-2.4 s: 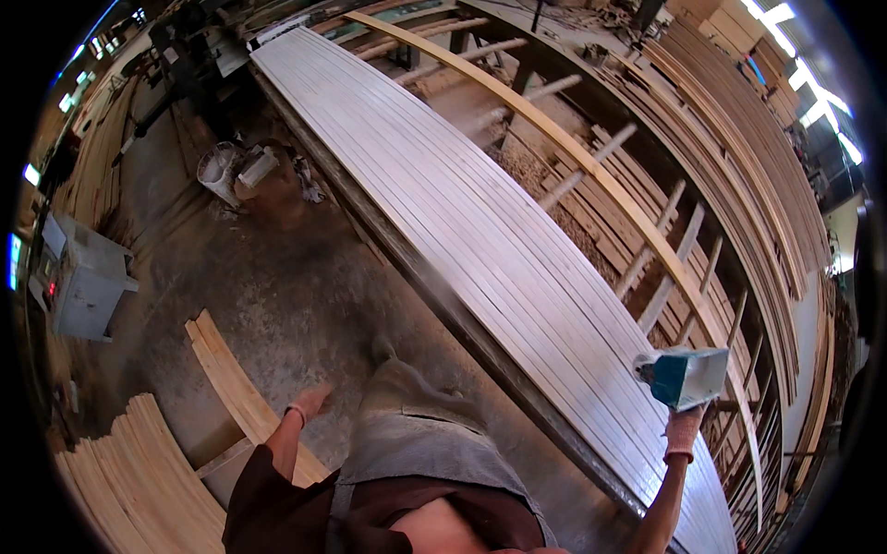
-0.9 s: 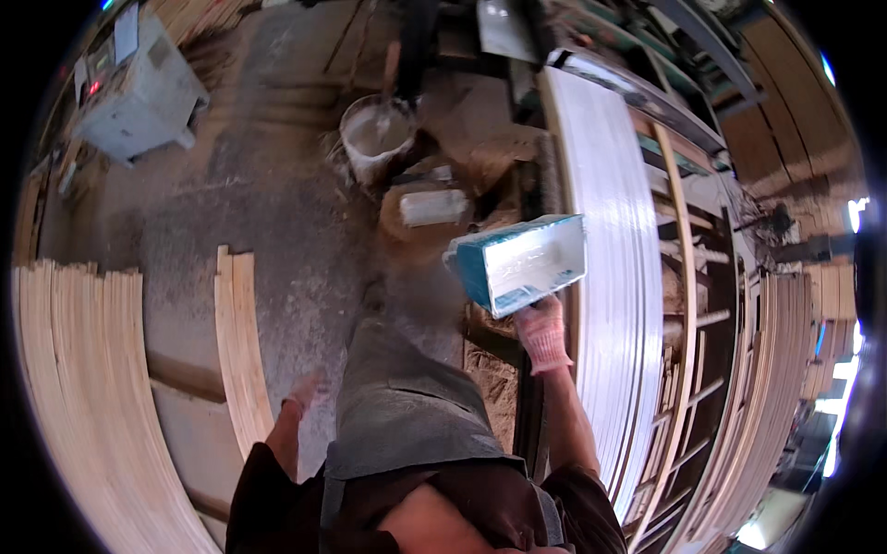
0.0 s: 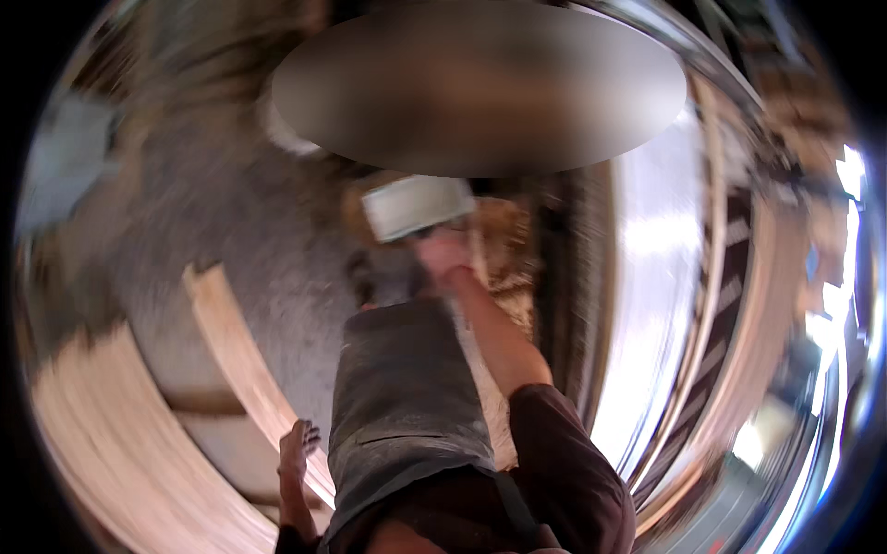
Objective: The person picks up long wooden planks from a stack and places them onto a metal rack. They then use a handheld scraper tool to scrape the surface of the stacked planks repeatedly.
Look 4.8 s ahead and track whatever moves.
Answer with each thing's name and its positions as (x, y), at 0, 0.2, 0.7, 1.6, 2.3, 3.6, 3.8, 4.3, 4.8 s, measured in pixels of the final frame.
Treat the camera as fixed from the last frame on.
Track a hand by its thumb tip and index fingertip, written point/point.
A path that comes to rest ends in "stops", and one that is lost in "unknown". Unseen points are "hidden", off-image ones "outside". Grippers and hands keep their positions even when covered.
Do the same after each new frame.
teal handheld glue spreader box: (419, 206) (441, 204) stops
bunch of long glue-edged planks: (682, 263) (682, 263) (682, 263) (618, 415) (645, 399) (696, 357) (711, 347) (730, 328) (740, 345)
left hand: (304, 421)/(314, 423) (295, 367)/(308, 374) (392, 322)/(385, 326) (440, 337)/(436, 326) (441, 330)/(437, 319) (427, 335)/(434, 316) (440, 323)/(440, 306) (441, 320)/(432, 327) (458, 310)/(443, 316)
right hand: (422, 247)/(438, 238) (464, 306)/(476, 299) (587, 494)/(578, 474) (671, 392)/(646, 391) (699, 373)/(676, 380) (677, 383)/(665, 384) (689, 391)/(676, 386) (702, 378)/(697, 369) (718, 374)/(715, 366)

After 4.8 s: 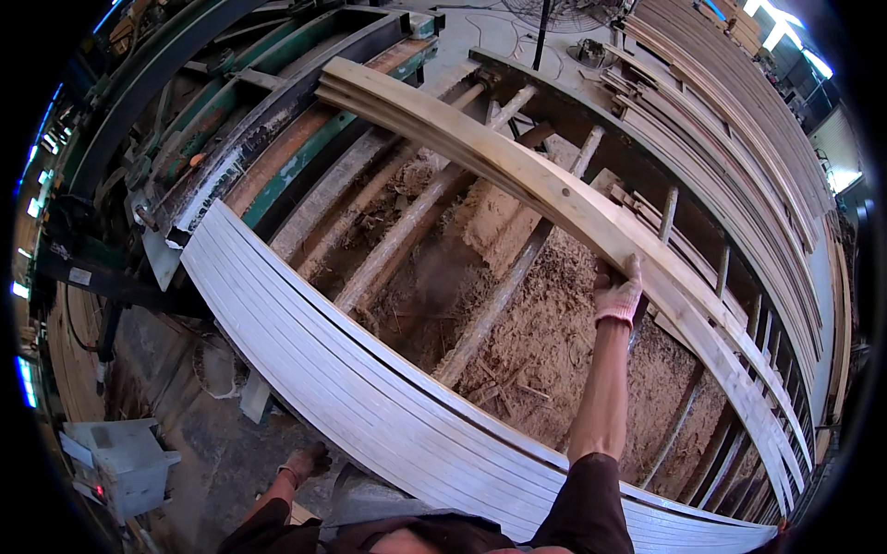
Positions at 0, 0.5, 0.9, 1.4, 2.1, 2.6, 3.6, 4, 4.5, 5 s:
bunch of long glue-edged planks: (575, 215) (546, 254) (523, 271) (518, 288) (645, 221) stops
bunch of long glue-edged planks: (409, 388) (409, 388) (409, 388) (409, 388) (409, 388) (409, 363) (566, 288) (586, 256) (567, 284) (519, 322)
left hand: (320, 443)/(328, 450) (343, 459)/(340, 447) (345, 461)/(344, 446) (345, 459)/(342, 453) (325, 477)/(332, 484) (327, 457)/(336, 468) (328, 439)/(334, 447) (323, 449)/(329, 450) (337, 455)/(341, 454) (340, 458)/(345, 457)
right hand: (634, 254)/(627, 251) (604, 304)/(598, 303) (594, 340)/(586, 341) (584, 362)/(576, 364) (592, 263)/(584, 270) (534, 402)/(528, 420) (604, 334)/(583, 327) (622, 292)/(613, 274) (603, 334)/(593, 330) (557, 392)/(550, 398)

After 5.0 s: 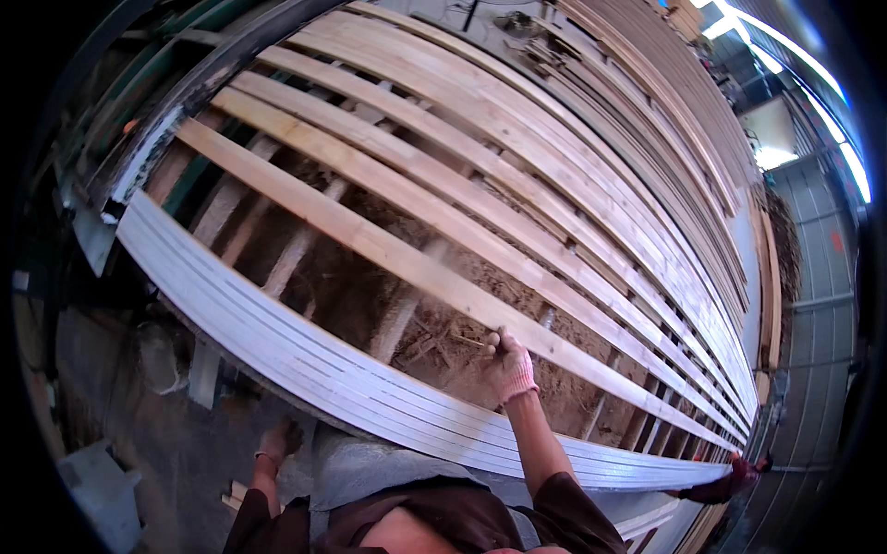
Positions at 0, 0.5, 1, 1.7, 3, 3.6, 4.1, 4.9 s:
bunch of long glue-edged planks: (471, 256) (497, 164) (492, 206) stops
bunch of long glue-edged planks: (367, 399) (367, 399) (344, 376) (441, 330) (440, 310) (401, 326) (400, 323) (433, 297)
left hand: (297, 428)/(301, 427) (267, 424)/(279, 427) (341, 416)/(352, 420) (368, 339)/(368, 349) (289, 248)/(324, 242) (315, 281)/(331, 280) (325, 306)/(350, 312) outside
right hand: (506, 326)/(501, 332) (561, 241)/(556, 246) (457, 387)/(458, 400) (468, 408)/(448, 406) (506, 364)/(494, 341) (501, 389)/(483, 376) (497, 381)/(482, 371) (497, 370)/(484, 371)

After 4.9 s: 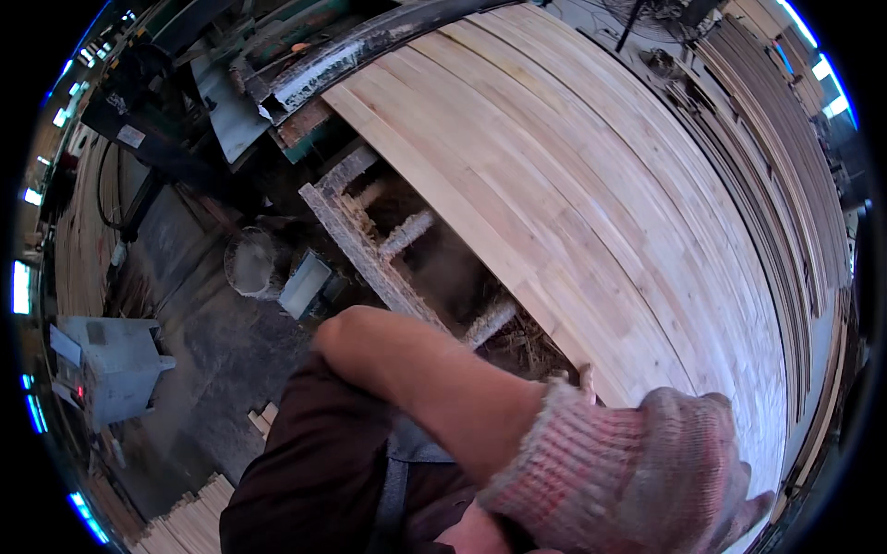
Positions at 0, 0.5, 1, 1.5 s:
left hand: (703, 526)/(729, 489) outside/(638, 538) (376, 455)/(380, 413) (239, 378)/(257, 355)
right hand: (590, 367)/(577, 366) (556, 380)/(545, 368) (384, 418)/(374, 404) (259, 347)/(261, 349)

